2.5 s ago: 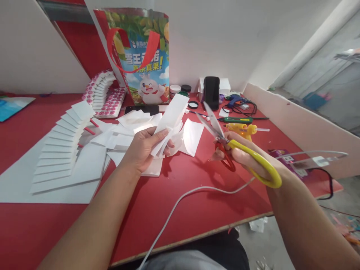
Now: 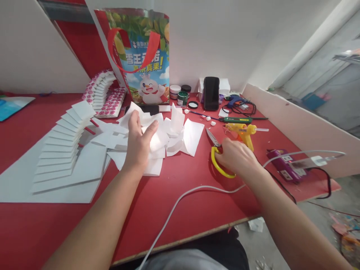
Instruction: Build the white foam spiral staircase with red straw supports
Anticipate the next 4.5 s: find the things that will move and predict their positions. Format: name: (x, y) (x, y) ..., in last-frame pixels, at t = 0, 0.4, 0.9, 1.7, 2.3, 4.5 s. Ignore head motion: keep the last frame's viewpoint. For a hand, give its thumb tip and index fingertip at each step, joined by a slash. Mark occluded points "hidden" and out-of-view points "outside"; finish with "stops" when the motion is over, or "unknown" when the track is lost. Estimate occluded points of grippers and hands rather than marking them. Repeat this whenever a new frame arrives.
white paper sheet: (191, 138) (187, 134) (210, 129) (176, 135) (175, 124) (184, 142)
right hand: (220, 151)/(223, 150) (190, 147)/(193, 132) (225, 103)/(217, 98) (207, 110)/(199, 106) (194, 128)/(190, 122) (197, 133)/(201, 129)

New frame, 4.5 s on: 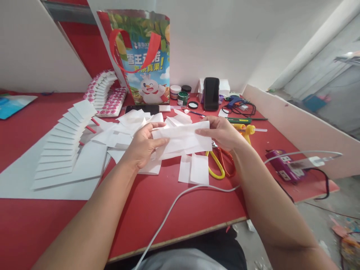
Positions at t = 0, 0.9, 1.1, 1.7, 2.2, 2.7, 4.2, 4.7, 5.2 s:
scissors with yellow and red handles: (217, 157) (217, 157) (217, 157) (217, 157) (217, 157) (217, 157) (235, 149) (214, 160) (213, 160)
white paper sheet: (182, 140) (185, 135) (184, 134) (184, 130) (188, 133) (186, 137) (173, 128) (183, 135) (183, 136)
left hand: (171, 139)/(165, 125) (174, 139)/(172, 130) (172, 138)/(171, 132) (172, 137)/(167, 141) (166, 140)/(171, 135) (176, 141)/(162, 148) (177, 134)/(174, 137) (185, 140)/(183, 143) (186, 142)/(184, 144)
right hand: (196, 132)/(200, 128) (197, 138)/(196, 130) (198, 136)/(197, 131) (203, 127)/(202, 125) (209, 126)/(207, 123) (199, 128)/(206, 128) (229, 150)/(226, 151) (200, 172)/(202, 161) (198, 170)/(202, 161)

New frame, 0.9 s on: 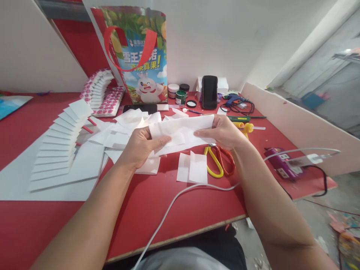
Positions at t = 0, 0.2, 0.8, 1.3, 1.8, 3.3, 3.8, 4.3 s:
scissors with yellow and red handles: (215, 155) (215, 155) (215, 155) (215, 155) (215, 155) (232, 148) (211, 158) (211, 158)
white paper sheet: (182, 134) (181, 133) (182, 129) (186, 132) (184, 136) (171, 127) (181, 134) (181, 135)
left hand: (172, 138)/(170, 129) (170, 137)/(168, 131) (169, 136)/(164, 141) (164, 139)/(169, 134) (174, 140)/(160, 148) (174, 133)/(172, 136) (183, 139)/(181, 142) (183, 141)/(182, 143)
right hand: (194, 137)/(194, 129) (195, 134)/(195, 130) (200, 125)/(200, 123) (207, 124)/(205, 122) (196, 127)/(204, 126) (227, 148)/(224, 149) (198, 171)/(200, 159) (196, 169)/(200, 160)

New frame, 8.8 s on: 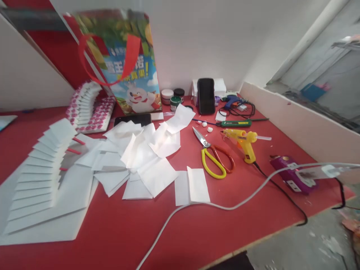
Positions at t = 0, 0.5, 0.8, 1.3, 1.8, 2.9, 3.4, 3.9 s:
creased white paper piece: (191, 187) (191, 187) (190, 184) (158, 138) (167, 148) (156, 159) (162, 187) (156, 191)
creased white paper piece: (157, 176) (157, 176) (157, 176) (157, 176) (157, 176) (175, 127) (169, 176) (166, 191)

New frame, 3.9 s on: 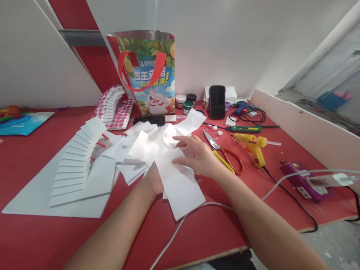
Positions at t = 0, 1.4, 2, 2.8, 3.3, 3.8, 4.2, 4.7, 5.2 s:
creased white paper piece: (170, 186) (195, 179) (189, 174) (189, 171) (177, 166) (175, 161) (175, 161) (175, 172) (178, 167)
creased white paper piece: (181, 184) (192, 171) (192, 171) (188, 169) (176, 164) hidden hidden hidden hidden
creased white paper piece: (191, 122) (191, 122) (191, 122) (191, 122) (191, 122) (191, 122) (186, 120) (184, 160) (184, 158)
left hand: (178, 151)/(187, 150) (178, 149)/(189, 150) (175, 153)/(184, 148) (175, 148)/(185, 144) (171, 146)/(192, 151) (174, 150)/(186, 150) (175, 149)/(188, 151) (177, 143)/(182, 153) (174, 147)/(183, 147)
right hand: (176, 159)/(174, 140) (190, 145)/(193, 148) (188, 146)/(191, 151) (187, 144)/(194, 143) (184, 137)/(192, 144) (192, 136)/(192, 131) (191, 125)/(190, 127) (176, 139)/(187, 147) (188, 131)/(193, 134)

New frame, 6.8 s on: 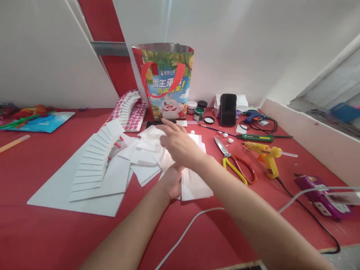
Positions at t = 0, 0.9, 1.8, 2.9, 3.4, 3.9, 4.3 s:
creased white paper piece: hidden (193, 173) (193, 174) (182, 161) (180, 164) (179, 161) (181, 161)
creased white paper piece: (167, 158) (193, 166) (192, 168) hidden hidden hidden hidden
creased white paper piece: hidden (165, 157) (165, 157) (214, 132) (179, 157) stops
right hand: (170, 143)/(160, 147) (198, 148)/(199, 149) (197, 149)/(198, 150) (212, 141)/(217, 139) (182, 161)/(192, 162) (185, 159)/(188, 162) (195, 147)/(200, 155)

